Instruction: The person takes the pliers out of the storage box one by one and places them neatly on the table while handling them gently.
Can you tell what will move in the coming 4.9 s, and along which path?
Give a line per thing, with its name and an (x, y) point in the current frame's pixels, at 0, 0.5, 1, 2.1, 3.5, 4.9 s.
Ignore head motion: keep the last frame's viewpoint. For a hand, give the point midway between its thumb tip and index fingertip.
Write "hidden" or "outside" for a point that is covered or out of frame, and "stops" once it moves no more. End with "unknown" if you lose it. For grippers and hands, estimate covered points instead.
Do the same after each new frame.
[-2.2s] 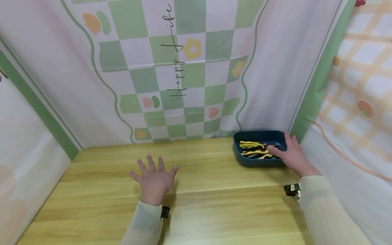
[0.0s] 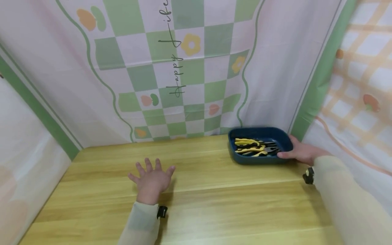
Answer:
dark blue plastic storage box: (260, 146) (247, 148) (241, 150) (220, 161) (212, 166) (213, 167)
large yellow-black combination pliers: (260, 150) (248, 153) (240, 155) (222, 168) (214, 173) (214, 173)
yellow-black needle-nose pliers: (254, 143) (242, 145) (236, 147) (217, 159) (209, 163) (209, 163)
left hand: (174, 162) (173, 162) (174, 163) (169, 162) (170, 150) (203, 177)
right hand: (292, 143) (279, 145) (273, 147) (254, 159) (247, 164) (247, 164)

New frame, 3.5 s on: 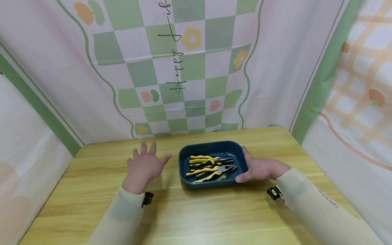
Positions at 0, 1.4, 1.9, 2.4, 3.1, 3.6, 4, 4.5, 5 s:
large yellow-black combination pliers: (214, 171) (214, 171) (214, 171) (214, 171) (214, 171) (213, 171) (214, 171) (213, 163) (209, 150)
left hand: (171, 147) (204, 174) (205, 175) (202, 174) (205, 173) (208, 172) (206, 173) (206, 165) (202, 159)

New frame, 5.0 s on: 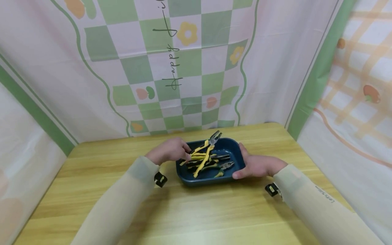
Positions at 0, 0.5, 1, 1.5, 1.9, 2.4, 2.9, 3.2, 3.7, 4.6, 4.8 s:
large yellow-black combination pliers: (206, 148) (197, 140) (182, 136) (166, 144) (157, 157) (147, 176) (142, 186) (145, 186) (148, 187) (103, 197) (90, 201)
left hand: (200, 157) (193, 151) (182, 150) (167, 156) (157, 167) (144, 188) (137, 202) (144, 198) (159, 199) (113, 212) (99, 217)

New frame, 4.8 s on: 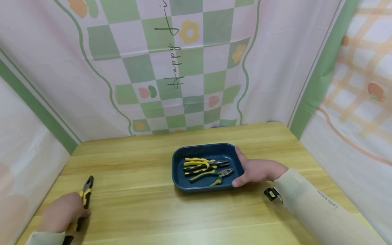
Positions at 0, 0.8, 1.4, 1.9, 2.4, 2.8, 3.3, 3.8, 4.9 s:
large yellow-black combination pliers: (85, 196) (57, 197) stops
left hand: (94, 213) (66, 210) (60, 205) unknown

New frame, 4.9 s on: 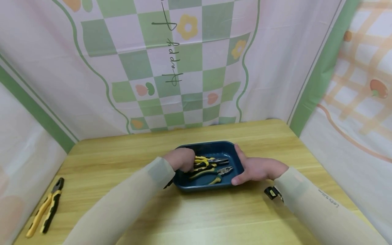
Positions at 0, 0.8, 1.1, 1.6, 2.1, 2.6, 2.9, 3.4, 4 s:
yellow-black needle-nose pliers: (205, 161) (205, 160) (206, 156) (201, 145) (185, 134) (164, 134) (152, 146) (145, 162) (148, 169)
left hand: (199, 169) (198, 168) (201, 166) (200, 155) (188, 141) (166, 139) (156, 148) (148, 167) (153, 183)

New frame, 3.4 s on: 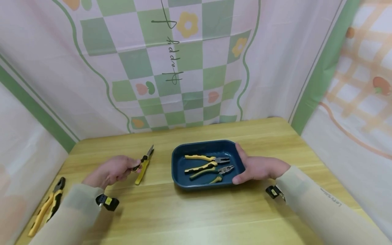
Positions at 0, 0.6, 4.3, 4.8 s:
yellow-black needle-nose pliers: (145, 161) (149, 168) hidden hidden
left hand: (148, 166) (153, 182) unknown

